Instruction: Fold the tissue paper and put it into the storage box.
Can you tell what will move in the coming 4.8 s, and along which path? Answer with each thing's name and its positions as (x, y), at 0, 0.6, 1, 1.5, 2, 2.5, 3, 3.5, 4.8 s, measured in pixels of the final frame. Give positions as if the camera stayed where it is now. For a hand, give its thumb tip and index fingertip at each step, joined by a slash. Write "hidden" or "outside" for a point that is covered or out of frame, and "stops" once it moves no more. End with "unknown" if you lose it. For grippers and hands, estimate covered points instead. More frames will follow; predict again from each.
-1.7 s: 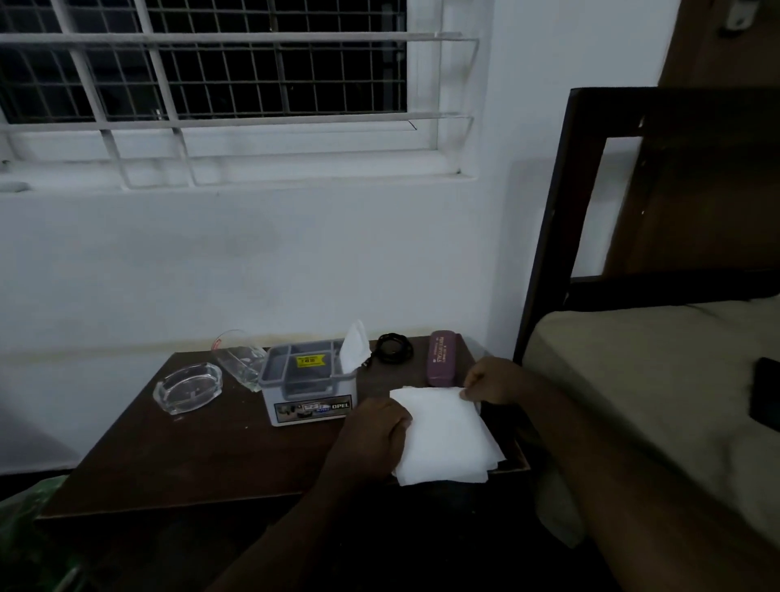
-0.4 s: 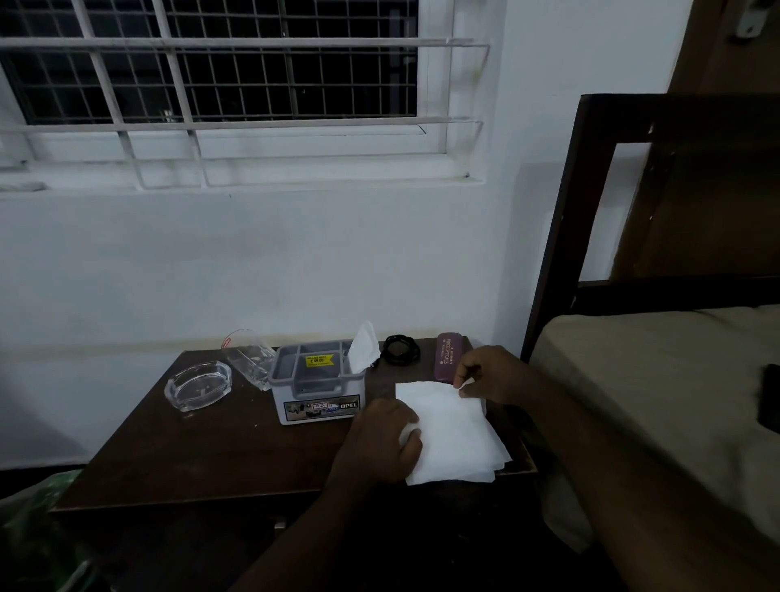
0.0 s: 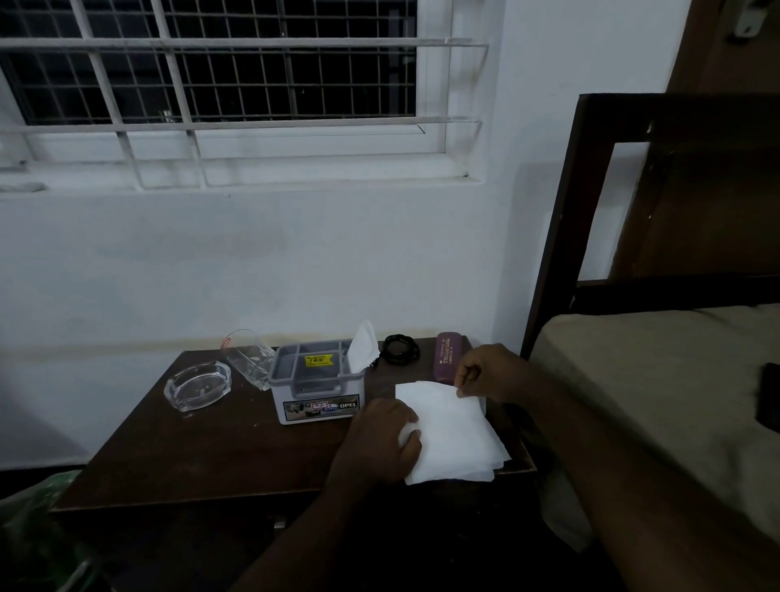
white tissue paper: (448, 428) (437, 428) (434, 431) (440, 439) (445, 440) (390, 364) (320, 322) (296, 317) (320, 310)
left hand: (417, 435)/(414, 424) (416, 437)/(396, 377) (385, 422)/(405, 417) (417, 415)/(409, 405) (424, 420)/(410, 423) (382, 358)/(377, 343) (312, 328)/(302, 333) (287, 328)/(288, 307) (314, 344)/(331, 317)
right hand: (460, 398)/(460, 389) (479, 444)/(473, 435) (479, 458)/(471, 448) (489, 463)/(479, 454) (439, 429)/(426, 409) (398, 360)/(393, 350) (343, 338)/(344, 323) (319, 339)/(309, 303) (385, 316)/(399, 270)

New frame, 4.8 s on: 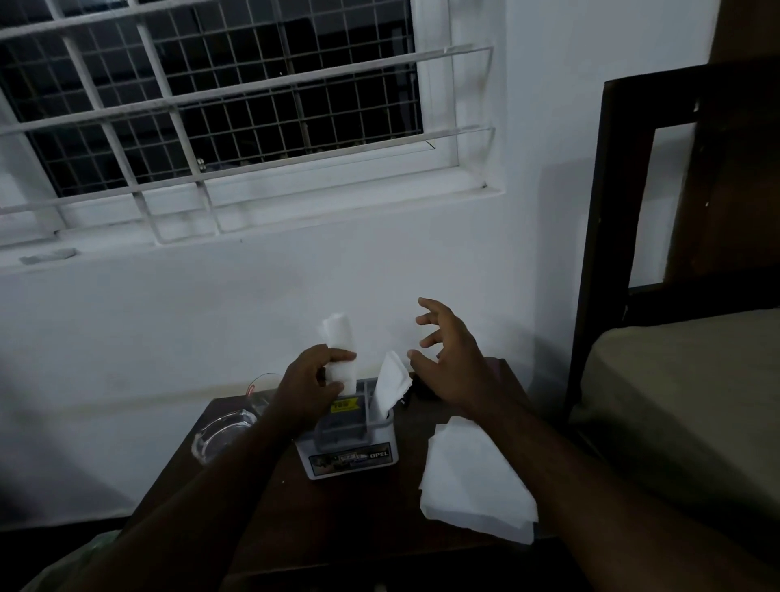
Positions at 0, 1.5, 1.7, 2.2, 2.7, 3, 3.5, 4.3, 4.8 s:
white tissue paper: (340, 352) (343, 377) stops
white tissue paper: (473, 481) (486, 476) (481, 477) (477, 487) (483, 498) (485, 492) (472, 458) (332, 380) (285, 352)
left hand: (337, 389)/(352, 358) (459, 495)/(462, 480) (442, 500)/(460, 472) (442, 487)/(418, 421) (435, 504)/(440, 494) (443, 503)/(445, 491) (447, 475)/(435, 454) (313, 395)/(315, 374) (289, 398)/(287, 374)
right hand: (410, 353)/(420, 300) (499, 460)/(513, 429) (492, 463)/(487, 435) (508, 471)/(497, 466) (527, 497)/(496, 498) (482, 482)/(483, 452) (475, 462)/(482, 429) (346, 395)/(346, 336) (363, 369)/(375, 320)

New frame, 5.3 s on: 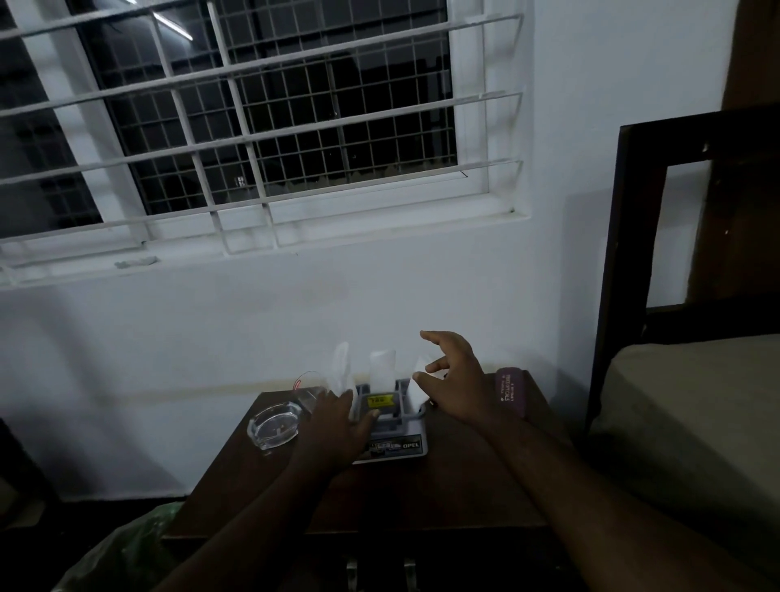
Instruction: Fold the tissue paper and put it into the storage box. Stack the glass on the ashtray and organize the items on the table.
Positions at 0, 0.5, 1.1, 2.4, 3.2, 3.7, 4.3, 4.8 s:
white tissue paper: (341, 372) (353, 370) (351, 349) stops
grey plastic storage box: (389, 424) (389, 426) (401, 425) (391, 377) (377, 373) stops
clear glass ashtray: (274, 426) (274, 426) (274, 426) (274, 426) (276, 421) (278, 420) (307, 396) (305, 396)
clear drinking glass with red logo: (308, 391) (308, 391) (308, 391) (308, 391) (308, 391) (313, 399) (297, 360) (303, 368)
left hand: (377, 409)/(359, 407) (401, 419)/(365, 388) (387, 417)/(360, 374) (379, 400)/(368, 366) (304, 421)/(235, 401) (300, 426)/(256, 408) (322, 397)/(278, 378) (319, 395)/(283, 381)
right hand: (416, 376)/(420, 335) (419, 387)/(425, 346) (421, 395)/(426, 356) (406, 421)/(415, 361) (316, 395)/(327, 368) (291, 396)/(315, 383) (280, 368)/(307, 335) (285, 378)/(314, 347)

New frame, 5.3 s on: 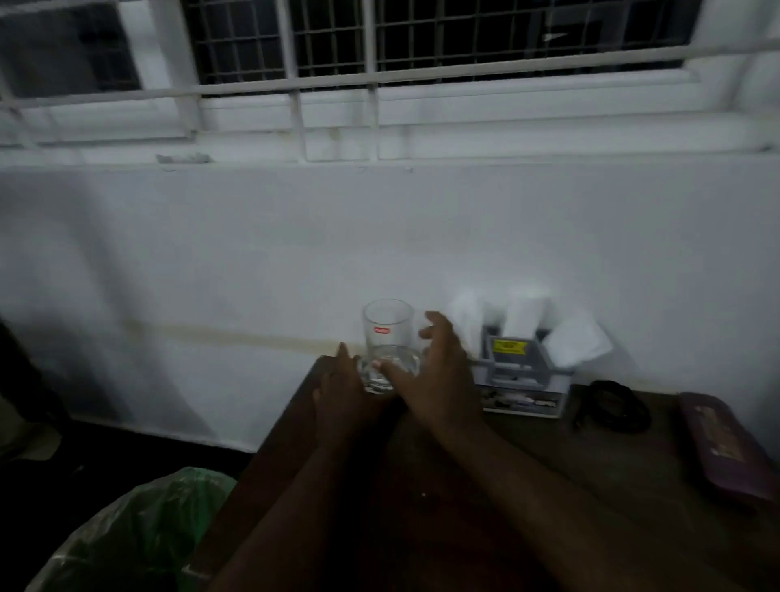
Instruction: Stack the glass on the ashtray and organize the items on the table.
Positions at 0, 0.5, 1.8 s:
left hand: (405, 380)/(353, 346) (470, 402)/(438, 362) (472, 419)/(447, 364)
right hand: (378, 362)/(425, 313) (518, 409)/(581, 370) (679, 434)/(683, 421)

